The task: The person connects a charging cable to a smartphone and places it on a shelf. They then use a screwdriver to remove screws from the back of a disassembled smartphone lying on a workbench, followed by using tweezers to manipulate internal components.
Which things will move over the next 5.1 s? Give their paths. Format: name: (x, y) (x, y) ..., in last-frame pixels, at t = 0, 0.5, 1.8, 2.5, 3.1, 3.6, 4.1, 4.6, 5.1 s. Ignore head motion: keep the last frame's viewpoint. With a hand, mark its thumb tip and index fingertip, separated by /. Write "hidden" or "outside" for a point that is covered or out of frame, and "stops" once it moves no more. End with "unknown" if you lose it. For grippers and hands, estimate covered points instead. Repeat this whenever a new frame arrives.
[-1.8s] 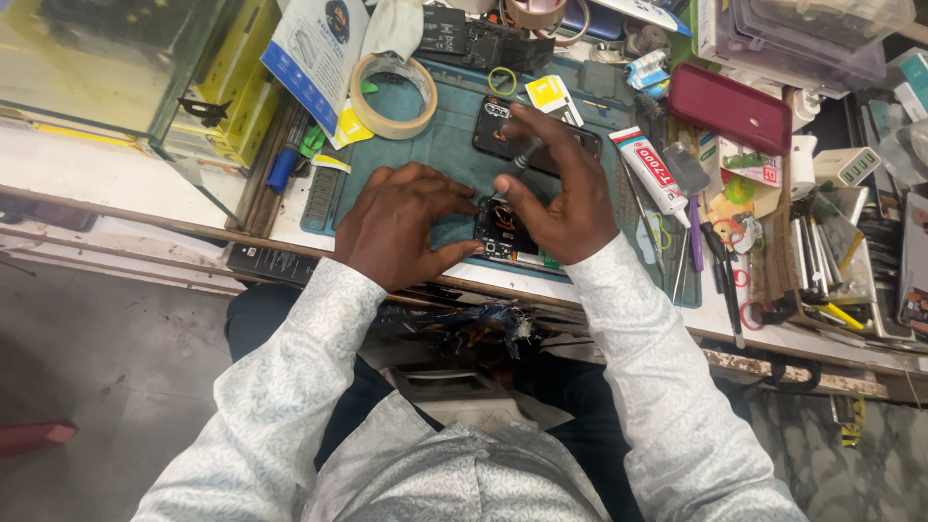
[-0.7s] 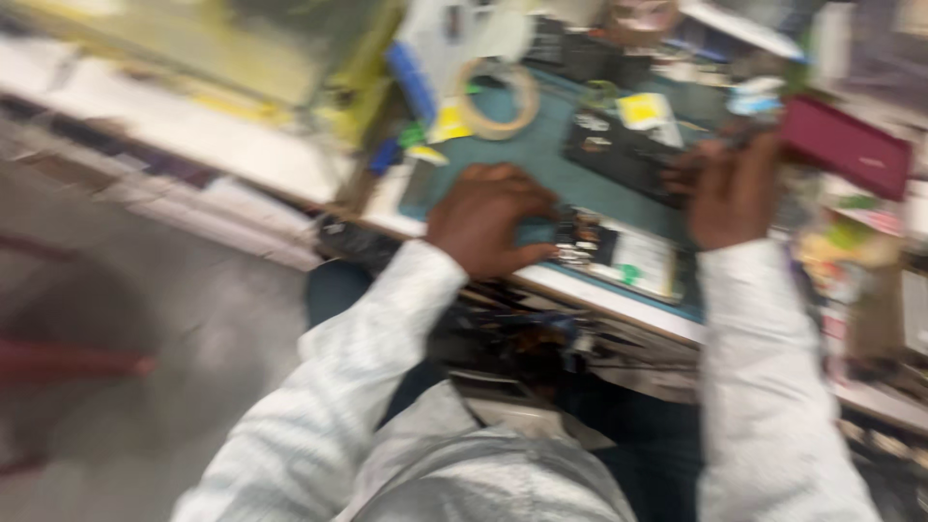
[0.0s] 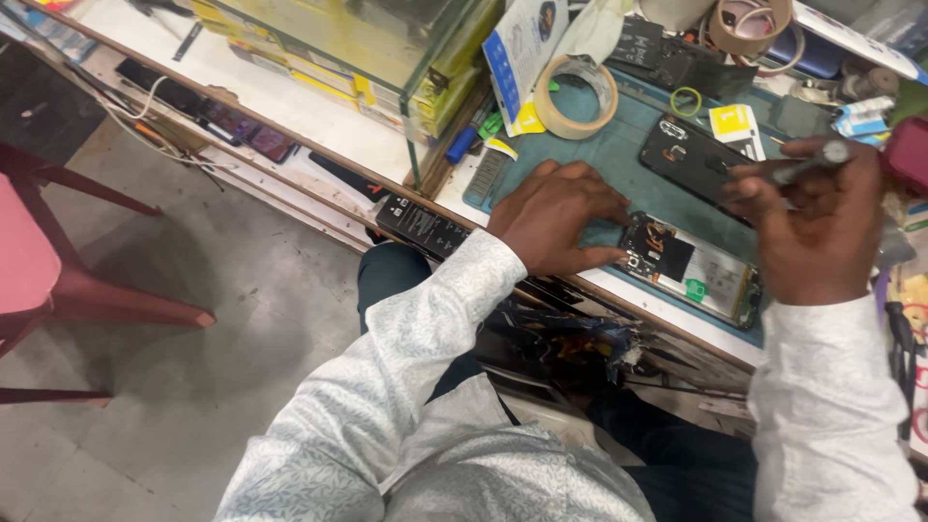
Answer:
gray precision screwdriver: (798, 168) (721, 185) (702, 188) (701, 190) (700, 196) (686, 199) (699, 194) stops
right hand: (753, 186)/(798, 161) (685, 195)/(748, 137) (671, 204)/(688, 146) (690, 212)/(703, 133) (693, 218)/(698, 145) (690, 211)/(689, 140) (691, 218)/(706, 135) (699, 215)/(707, 133) (668, 213)/(704, 130)

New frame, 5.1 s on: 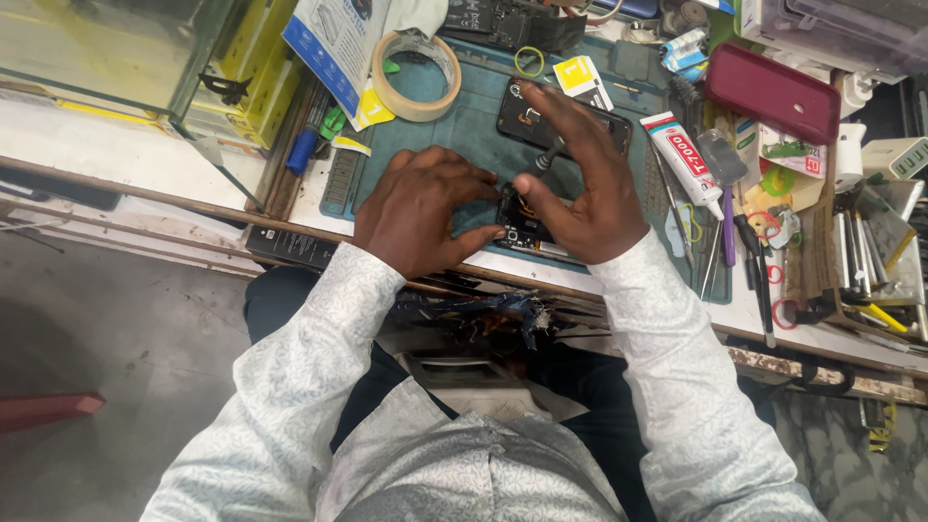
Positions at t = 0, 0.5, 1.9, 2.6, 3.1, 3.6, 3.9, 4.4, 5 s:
gray precision screwdriver: (545, 160) (543, 155) (680, 112) (703, 139) (671, 189) stops
metal tweezers: (709, 261) (709, 261) (709, 261) (709, 261) (709, 261) (734, 259) (795, 223) (609, 229) (597, 235)
right hand: (529, 182)/(536, 95) (533, 183)/(548, 98) (653, 111)/(669, 106) (667, 149)/(686, 142) (684, 197)/(707, 198) (721, 245)/(730, 254) (756, 226)/(756, 225) (571, 225)/(573, 208) (562, 230)/(565, 208)

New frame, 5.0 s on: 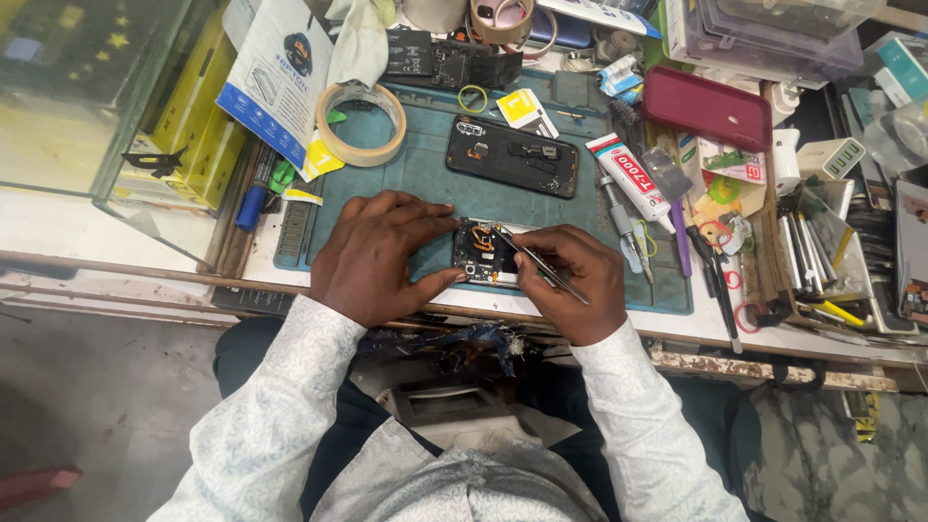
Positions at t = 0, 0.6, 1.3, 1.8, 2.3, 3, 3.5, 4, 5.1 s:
metal tweezers: (545, 268) (539, 275) (537, 277) (535, 279) (530, 282) (528, 284) (527, 283) (537, 283) (582, 212)
left hand: (456, 281)/(452, 224) (467, 294)/(467, 217) (483, 300)/(476, 219) (484, 301)/(476, 216) (482, 301)/(476, 215) (485, 302)/(478, 217) (488, 298)/(478, 214) (491, 300)/(472, 208) (484, 299)/(466, 213)
right hand: (520, 259)/(520, 237) (512, 264)/(513, 240) (511, 266)/(513, 243) (511, 266)/(511, 245) (509, 270)/(507, 249) (506, 269)/(507, 250) (506, 269)/(506, 250) (515, 267)/(516, 249) (561, 201)/(570, 184)

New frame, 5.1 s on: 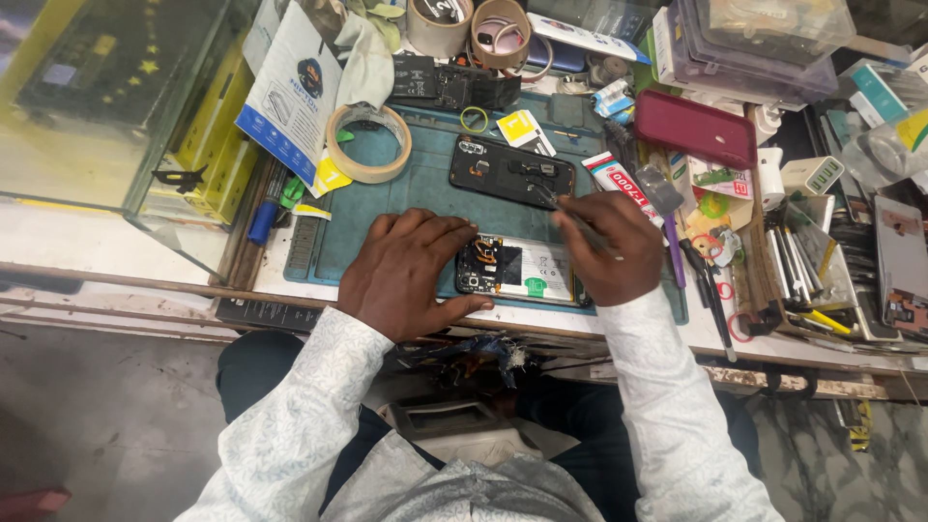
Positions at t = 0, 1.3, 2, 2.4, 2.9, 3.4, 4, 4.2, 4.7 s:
metal tweezers: (580, 226) (566, 263) (559, 264) (562, 270) (579, 272) (568, 265) (573, 269) stops
black motherboard cover plate: (480, 267) (480, 267) (481, 264) (481, 268) (490, 280) (493, 279) (491, 273) (484, 252) (469, 170)
left hand: (487, 310)/(469, 228) (480, 304)/(468, 233) (483, 304)/(467, 232) (486, 307)/(465, 232) (482, 321)/(470, 246) (483, 325)/(481, 240) (482, 318)/(476, 238) (476, 286)/(465, 211) (478, 200)/(452, 143)
right hand: (559, 217)/(568, 201) (530, 265)/(537, 244) (510, 267)/(524, 258) (513, 272)/(527, 262) (536, 267)/(541, 258) (527, 266)/(534, 249) (529, 268)/(537, 250) (538, 263)/(546, 244) (538, 264)/(545, 247)

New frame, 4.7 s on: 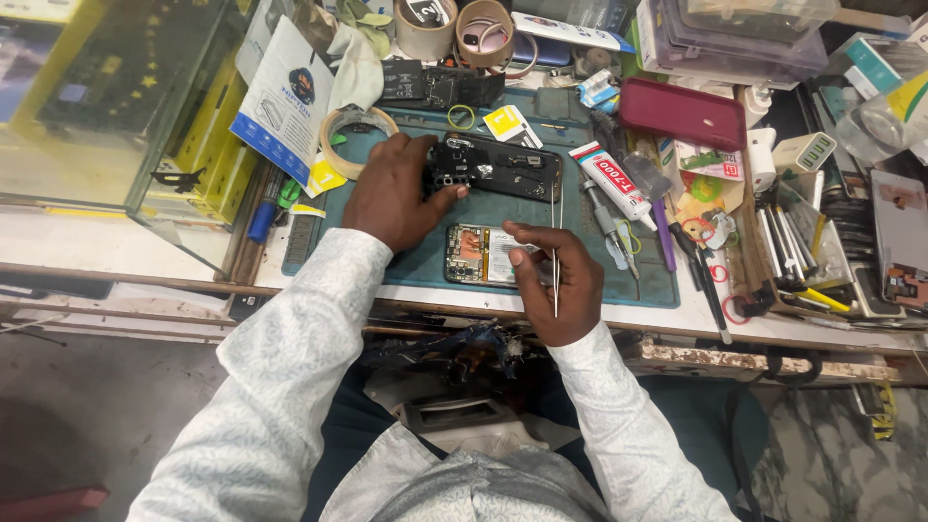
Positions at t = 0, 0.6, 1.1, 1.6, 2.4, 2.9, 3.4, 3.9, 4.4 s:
metal tweezers: (555, 254) (548, 256) (579, 256) (564, 259) (489, 214) (491, 218) (502, 221) (492, 228) (517, 195)
small orange flex cable: (470, 244) (470, 244) (470, 244) (470, 244) (470, 244) (470, 244) (470, 244) (463, 242) (494, 183)
left hand: (460, 195)/(433, 142) (468, 199)/(443, 136) (449, 262)/(434, 199) (456, 291)/(442, 223) stops
right hand: (517, 252)/(522, 235) (510, 254)/(513, 240) (559, 246)/(547, 229) (543, 249)/(536, 233) (466, 231)/(475, 221) (472, 235)/(480, 225) (473, 228)/(484, 221) (466, 248)/(476, 239) (500, 190)/(504, 189)

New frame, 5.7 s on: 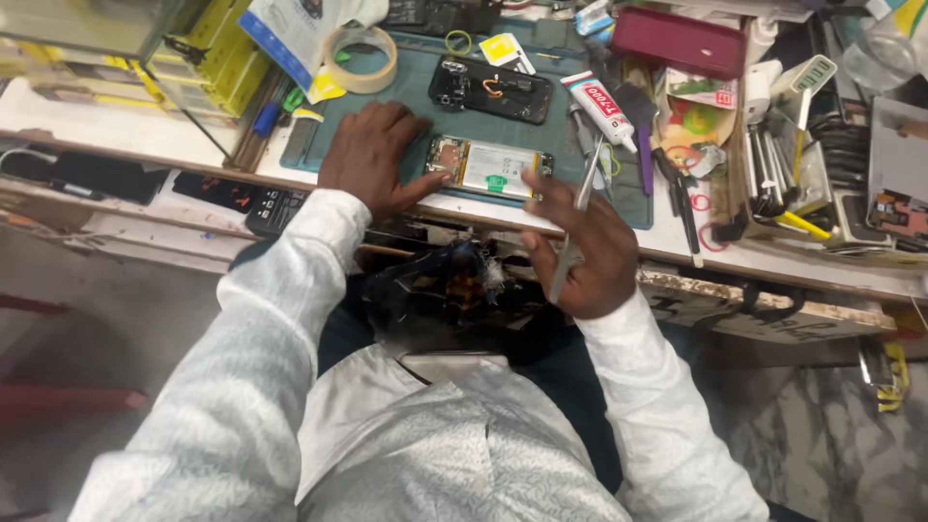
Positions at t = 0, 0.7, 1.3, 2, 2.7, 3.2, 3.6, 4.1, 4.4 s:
metal tweezers: (577, 220) (572, 247) (695, 144) (575, 130) (519, 180) (523, 160) (525, 165) (501, 170) (500, 169)
left hand: (444, 178)/(421, 121) (451, 199)/(434, 126) (420, 202)/(421, 136) (413, 195)/(429, 140) (424, 202)/(433, 139) stops
right hand: (525, 232)/(535, 204) (537, 250)/(541, 235) (656, 90)/(661, 80) (544, 144)/(542, 126) (486, 179)/(491, 176) (485, 167)/(490, 158) (488, 169)/(496, 162) (469, 176)/(477, 173) (469, 175)/(476, 172)

